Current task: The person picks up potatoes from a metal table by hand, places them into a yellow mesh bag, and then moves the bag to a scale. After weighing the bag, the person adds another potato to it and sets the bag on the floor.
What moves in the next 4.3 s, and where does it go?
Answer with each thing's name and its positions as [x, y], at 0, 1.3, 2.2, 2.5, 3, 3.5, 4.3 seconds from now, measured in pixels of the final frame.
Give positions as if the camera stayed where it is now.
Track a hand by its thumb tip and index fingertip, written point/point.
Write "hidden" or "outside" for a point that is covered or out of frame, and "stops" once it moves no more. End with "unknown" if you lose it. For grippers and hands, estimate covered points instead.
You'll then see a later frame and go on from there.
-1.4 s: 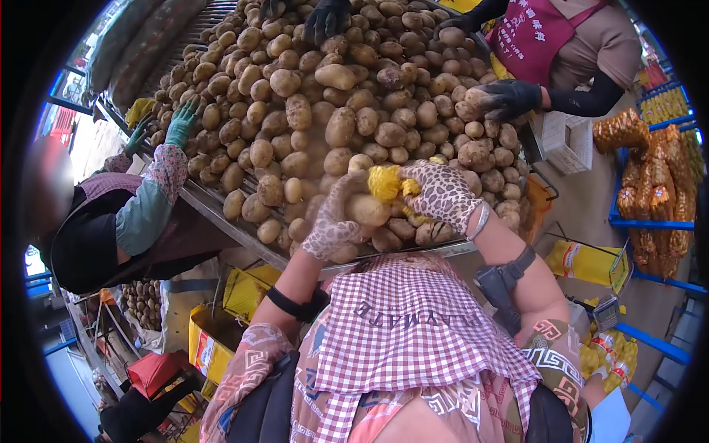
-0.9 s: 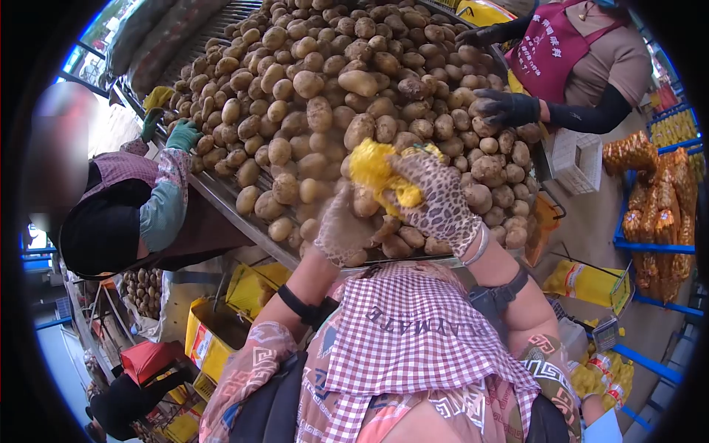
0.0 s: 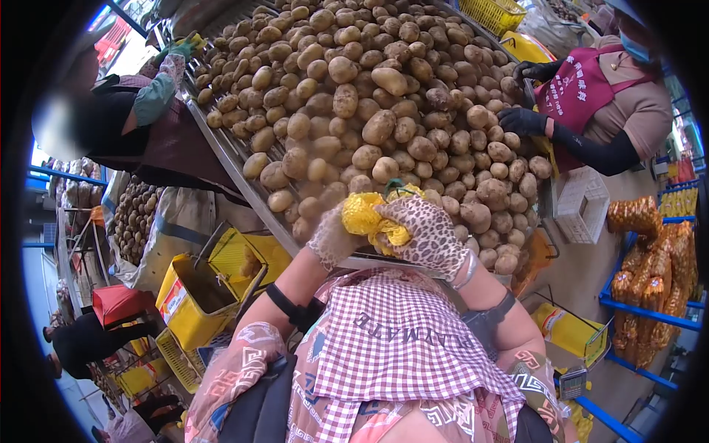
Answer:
bunched yellow mesh wad: [369, 216] [433, 228] [453, 235] [478, 235] [431, 109] [353, 149] [428, 193]
long pale potato: [389, 80] [389, 80] [389, 80] [381, 92] [365, 120] [327, 169] hidden
left hand: [349, 193]/[370, 192] [225, 278]/[223, 271] [358, 114]/[366, 88] [402, 98]/[398, 67] [334, 80]/[377, 84] [293, 136]/[319, 134] [236, 185]/[226, 175]
right hand: [384, 236]/[383, 209] [435, 217]/[449, 207] [455, 243]/[475, 229] [481, 239]/[496, 232] [431, 127]/[443, 102] [363, 172]/[362, 148] [434, 192]/[443, 179]

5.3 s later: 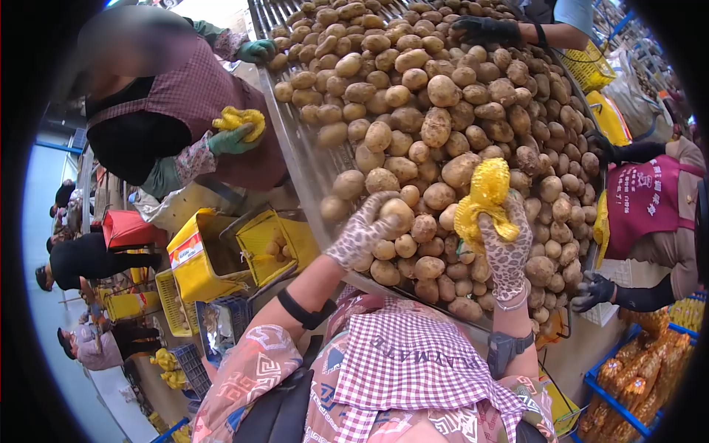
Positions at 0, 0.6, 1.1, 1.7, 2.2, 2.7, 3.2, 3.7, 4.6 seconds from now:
bunched yellow mesh wad: [484, 199] [489, 232] [416, 204] [445, 207] [456, 198] [366, 241] [491, 234] [497, 254] [438, 186]
large brown potato: [349, 184] [349, 183] [388, 213] [388, 203] [380, 210] [380, 205] [268, 247] hidden hidden
rounded tan potato: hidden hidden [369, 158] [369, 158] [369, 158] [369, 158] [369, 158] [369, 158] [406, 202]
left hand: [402, 215]/[398, 194] [356, 180]/[348, 162] [410, 239]/[408, 187] [364, 189]/[397, 193] [364, 196]/[392, 198] [384, 222]/[399, 207] [252, 234]/[262, 233] [367, 161]/[348, 148] [389, 177]/[420, 178]
right hand: [477, 216]/[494, 197] [492, 241]/[506, 226] [424, 224]/[431, 196] [436, 218]/[444, 197] [454, 221]/[468, 186] [395, 256]/[382, 234] [500, 233]/[506, 219] [505, 257]/[512, 245] [447, 206]/[450, 181]

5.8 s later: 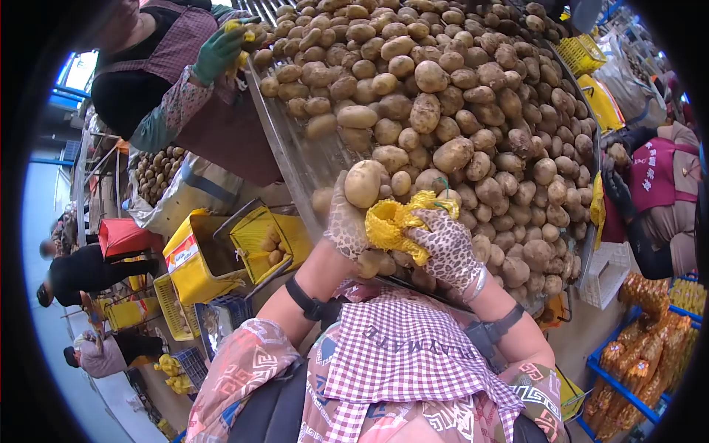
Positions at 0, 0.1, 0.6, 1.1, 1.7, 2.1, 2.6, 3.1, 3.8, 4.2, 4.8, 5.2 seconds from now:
bunched yellow mesh wad: [401, 221] [391, 197] [505, 222] [506, 239] [428, 180] [419, 186] [414, 220] [407, 202] [511, 213] [514, 246] [502, 180] [493, 172]
rounded tan potato: [363, 183] [359, 187] [256, 233] hidden hidden hidden hidden hidden hidden hidden hidden hidden
smooth oblong potato: [357, 116] [357, 116] [357, 116] hidden hidden hidden [382, 181] [367, 185] hidden hidden hidden hidden
long mottled potato: [453, 154] [453, 154] [453, 154] [453, 154] [453, 154] [453, 154] [453, 154] [453, 154] [453, 154] [457, 154] [449, 179] [442, 197]
left hand: [345, 170]/[377, 170] [348, 171]/[380, 170] [242, 225]/[253, 222] [364, 130]/[365, 99] [426, 172]/[431, 162] [400, 154]/[430, 164] [374, 155]/[404, 158] [347, 158]/[380, 157] [235, 242]/[234, 239] [452, 171]/[450, 132] [451, 179]/[456, 160] [451, 219]/[467, 172]
right hand: [412, 246]/[404, 222] [410, 228]/[404, 201] [522, 226]/[518, 216] [519, 247]/[520, 236] [442, 209]/[449, 180] [443, 198]/[453, 173] [430, 242]/[430, 213] [415, 233]/[416, 202] [526, 221]/[525, 209] [525, 258]/[534, 245] [509, 223]/[523, 188] [500, 212]/[507, 180]

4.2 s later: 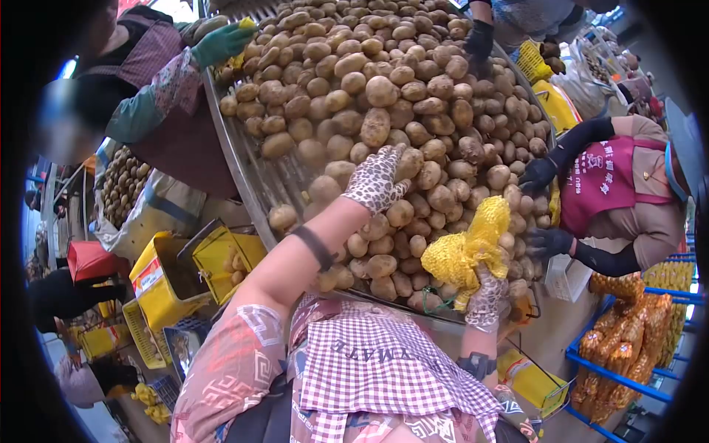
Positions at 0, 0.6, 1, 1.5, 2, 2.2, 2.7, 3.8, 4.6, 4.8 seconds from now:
bunched yellow mesh wad: [469, 249] [446, 185] [439, 179] [393, 216] [463, 183] [393, 195] [410, 188] [407, 198] [468, 280] [469, 281]
long mottled potato: [408, 165] [399, 190] [393, 208] [383, 207] [372, 206] [370, 207] [365, 208] [361, 216] [251, 240] [207, 243]
left hand: [403, 182]/[399, 145] [401, 189]/[407, 171] [402, 228]/[414, 182] [379, 195]/[393, 186] [371, 192]/[389, 182] [367, 195]/[391, 187] [357, 186]/[388, 192] [349, 202]/[380, 202] [232, 228]/[255, 221] [190, 237]/[206, 229]
right hand: [481, 259]/[490, 246] [457, 226]/[467, 191] [449, 217]/[453, 185] [422, 240]/[415, 219] [447, 200]/[458, 175] [418, 230]/[421, 199] [423, 215]/[426, 190] [413, 226]/[424, 197] [499, 293]/[509, 284] [501, 287]/[513, 280]

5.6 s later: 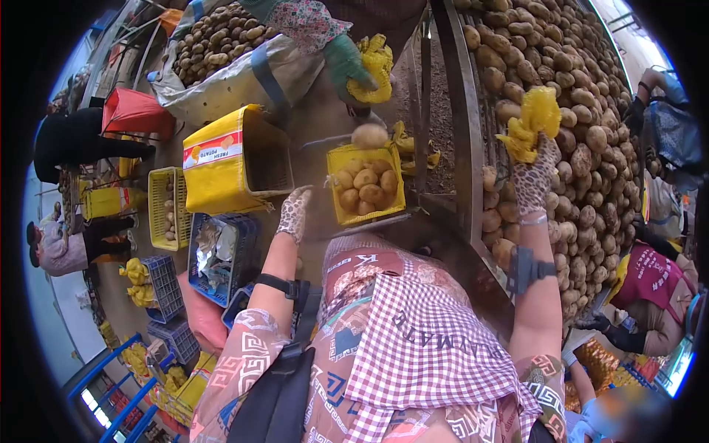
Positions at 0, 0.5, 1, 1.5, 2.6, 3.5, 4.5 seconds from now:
bunched yellow mesh wad: [532, 124] [505, 137] [509, 153] stops
yellow mesh potato bag: [366, 183] [366, 183] [366, 183] [367, 189] [359, 183] [357, 167] [357, 175]
metal bag stand: [366, 225] [366, 225] [366, 225] [372, 221] [381, 252] [386, 249] [386, 249]
left hand: [310, 192]/[313, 188] [309, 223]/[314, 216] [315, 219]/[315, 207] [387, 167]/[406, 153] [395, 165]/[393, 164] [316, 127]/[313, 143] [314, 133]/[308, 147]
right hand: [516, 154]/[540, 134] [485, 171]/[498, 140] [442, 277]/[441, 259] [314, 226]/[319, 219] [326, 257]/[342, 261] [372, 200]/[374, 197] [378, 204]/[377, 200]

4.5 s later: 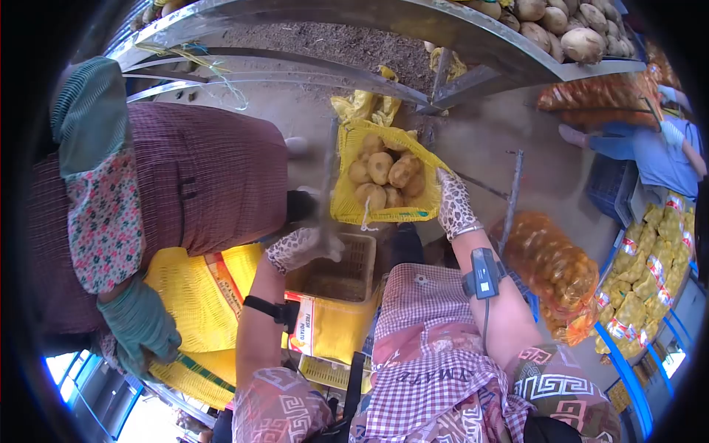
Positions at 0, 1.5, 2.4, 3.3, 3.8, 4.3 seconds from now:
yellow mesh potato bag: [384, 174] [396, 174] [454, 261] [591, 240] [605, 206] [616, 217]
left hand: [320, 234]/[337, 242] [383, 158]/[363, 151] [444, 287]/[438, 286] [602, 228]/[594, 232] [620, 184]/[612, 186] [627, 183]/[623, 182]
right hand: [437, 167]/[430, 165] [441, 189]/[433, 187] [474, 277]/[466, 280] [608, 268]/[602, 260] [621, 242]/[615, 235] [633, 262]/[630, 254]

